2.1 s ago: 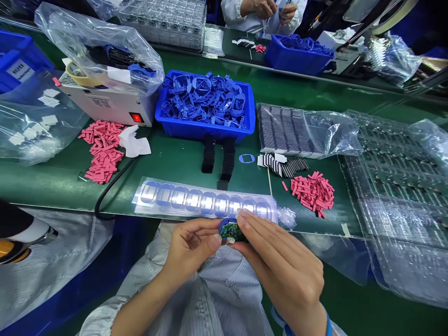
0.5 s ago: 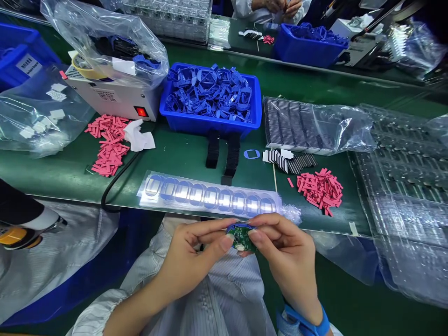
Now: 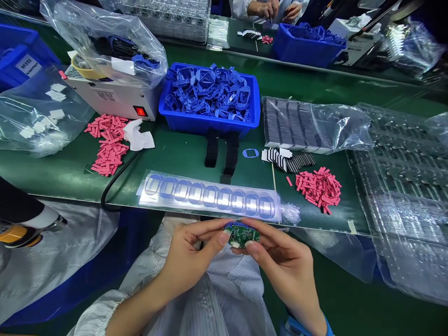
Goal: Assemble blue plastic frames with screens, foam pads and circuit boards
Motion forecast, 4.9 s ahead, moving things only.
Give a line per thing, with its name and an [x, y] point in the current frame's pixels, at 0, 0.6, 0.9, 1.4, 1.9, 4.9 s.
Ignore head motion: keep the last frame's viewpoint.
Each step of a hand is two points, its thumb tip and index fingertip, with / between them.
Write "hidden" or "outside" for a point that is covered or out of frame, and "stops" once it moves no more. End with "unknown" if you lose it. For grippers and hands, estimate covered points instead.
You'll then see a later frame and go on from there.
blue frame with green circuit board: [242, 234] [250, 246] [248, 244] [246, 244] [243, 240] [385, 52]
left hand: [231, 234]/[237, 221] [247, 278]/[245, 225] [238, 259]/[244, 227] [237, 255]/[250, 229] [242, 259]/[246, 227] unknown
right hand: [246, 244]/[241, 222] [252, 245]/[245, 226] [244, 261]/[251, 227] [248, 258]/[253, 232] [251, 256]/[255, 225] [243, 178]/[235, 174]

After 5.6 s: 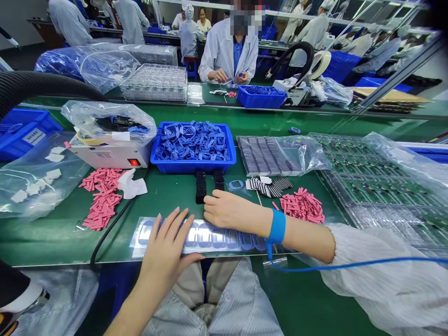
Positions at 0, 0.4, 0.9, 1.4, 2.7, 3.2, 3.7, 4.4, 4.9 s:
small dark glass screen: hidden hidden [255, 297] [270, 298] [278, 297] [241, 257] [229, 260] [239, 271] [248, 286]
clear protective film: hidden hidden hidden hidden hidden [297, 234] [296, 251] hidden hidden
left hand: [201, 249]/[196, 219] [199, 250]/[194, 220] [244, 295]/[273, 289] [276, 311]/[280, 285] [287, 313]/[283, 283] [246, 259]/[242, 245] [233, 259]/[231, 247] [242, 267]/[247, 258] [244, 284]/[257, 270]
right hand: [208, 216]/[213, 218] [240, 205]/[235, 208] [260, 281]/[251, 286] [283, 282]/[286, 295] [287, 280]/[289, 294] [307, 235]/[306, 240] [298, 254]/[295, 254] [273, 257]/[273, 243] [255, 286]/[248, 272]

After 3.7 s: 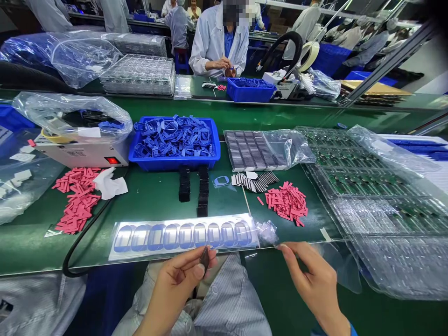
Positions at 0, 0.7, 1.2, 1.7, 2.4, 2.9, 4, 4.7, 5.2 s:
small dark glass screen: [204, 260] [211, 272] [218, 287] [222, 299] [225, 297] [228, 294] [225, 264] [255, 217] [256, 214]
left hand: [206, 261]/[207, 247] [210, 270]/[221, 258] [212, 287]/[230, 270] [215, 308]/[237, 286] [225, 316]/[236, 283] [234, 315]/[238, 274] [230, 280]/[222, 234] [218, 245]/[214, 200] [160, 151]/[154, 156]
right hand: [277, 249]/[275, 249] [248, 255]/[249, 241] [225, 287]/[218, 273] [234, 303]/[238, 295] [241, 274]/[236, 288] [242, 273]/[239, 290] [263, 251]/[256, 241] [252, 226]/[253, 218] [258, 216]/[257, 209]

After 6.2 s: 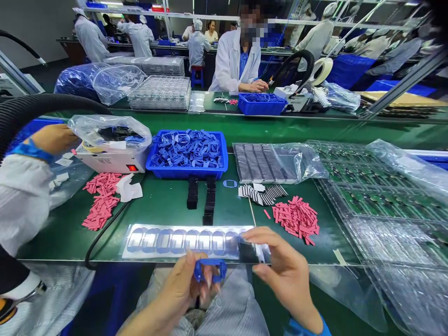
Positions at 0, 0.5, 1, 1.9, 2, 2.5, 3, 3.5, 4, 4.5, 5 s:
small dark glass screen: [249, 253] [228, 267] [227, 277] [221, 283] [218, 279] [208, 275] [208, 277] [207, 272] [211, 274] stops
blue plastic frame: [210, 271] [218, 289] [210, 286] [221, 283] [218, 280] [208, 275] [208, 277] [207, 273] [211, 275] stops
white foam pad with black edge: hidden hidden hidden hidden hidden hidden hidden [265, 192] [268, 196] [257, 214] [259, 217]
left hand: [194, 245]/[210, 283] [200, 273]/[232, 301] [197, 288]/[218, 279] [204, 286]/[224, 259] unknown
right hand: [249, 261]/[248, 242] [227, 278]/[234, 256] [230, 287]/[232, 266] [223, 299]/[222, 269] [221, 298]/[220, 269] [261, 193]/[264, 189] [253, 183]/[263, 188] [265, 187]/[264, 184] [267, 200]/[271, 191] [260, 220]/[258, 213] [258, 221]/[257, 212]

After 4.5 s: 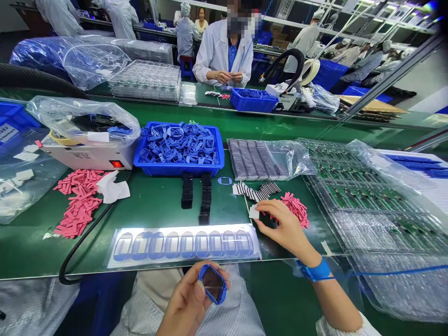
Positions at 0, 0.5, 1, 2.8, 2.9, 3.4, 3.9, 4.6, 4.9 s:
small dark glass screen: [213, 284] [214, 281] [215, 281] [241, 320] [241, 322] [247, 333] [241, 319] [254, 312] outside
blue plastic frame: [213, 284] [214, 282] [215, 281] [241, 322] [241, 324] [247, 335] [242, 322] [254, 315] outside
white foam pad with black edge: [254, 212] [256, 215] [259, 210] [245, 286] [245, 288] [251, 297] [248, 286] [265, 290] [275, 312]
left hand: [203, 279]/[215, 267] [204, 278]/[218, 267] [206, 275]/[218, 265] [231, 313]/[251, 307] [231, 316]/[252, 310] [235, 324]/[256, 321] [232, 304]/[253, 310] [240, 293]/[263, 301] [243, 320]/[268, 323]
right hand: [257, 218]/[255, 211] [254, 219]/[253, 210] [256, 215]/[257, 204] [249, 298]/[237, 272] [246, 305]/[234, 275] [245, 308]/[237, 290] [252, 295]/[247, 289] [280, 258]/[273, 251] [304, 298]/[297, 305]

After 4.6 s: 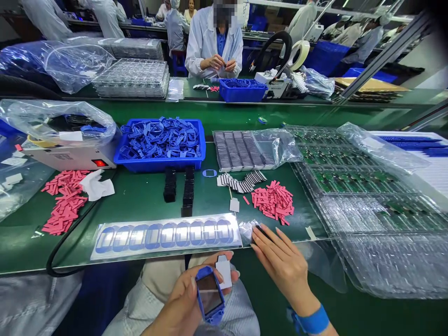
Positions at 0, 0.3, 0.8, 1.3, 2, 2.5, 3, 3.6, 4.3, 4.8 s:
small dark glass screen: [209, 293] [212, 319] outside hidden [55, 316] [38, 326] outside outside hidden hidden
blue plastic frame: [209, 295] [213, 320] outside hidden [55, 316] [39, 327] outside outside [150, 328] [161, 313]
white foam pad with black edge: [223, 273] [229, 292] [202, 329] outside [77, 293] outside [164, 308] [194, 313] [157, 329] [161, 312]
left hand: [197, 276]/[223, 283] [194, 299]/[223, 302] outside unknown
right hand: [259, 246]/[251, 238] [266, 279]/[262, 286] [222, 320]/[185, 313] outside [73, 294]/[67, 296] outside [171, 312]/[152, 308] [196, 330]/[184, 309] outside outside/[171, 312]

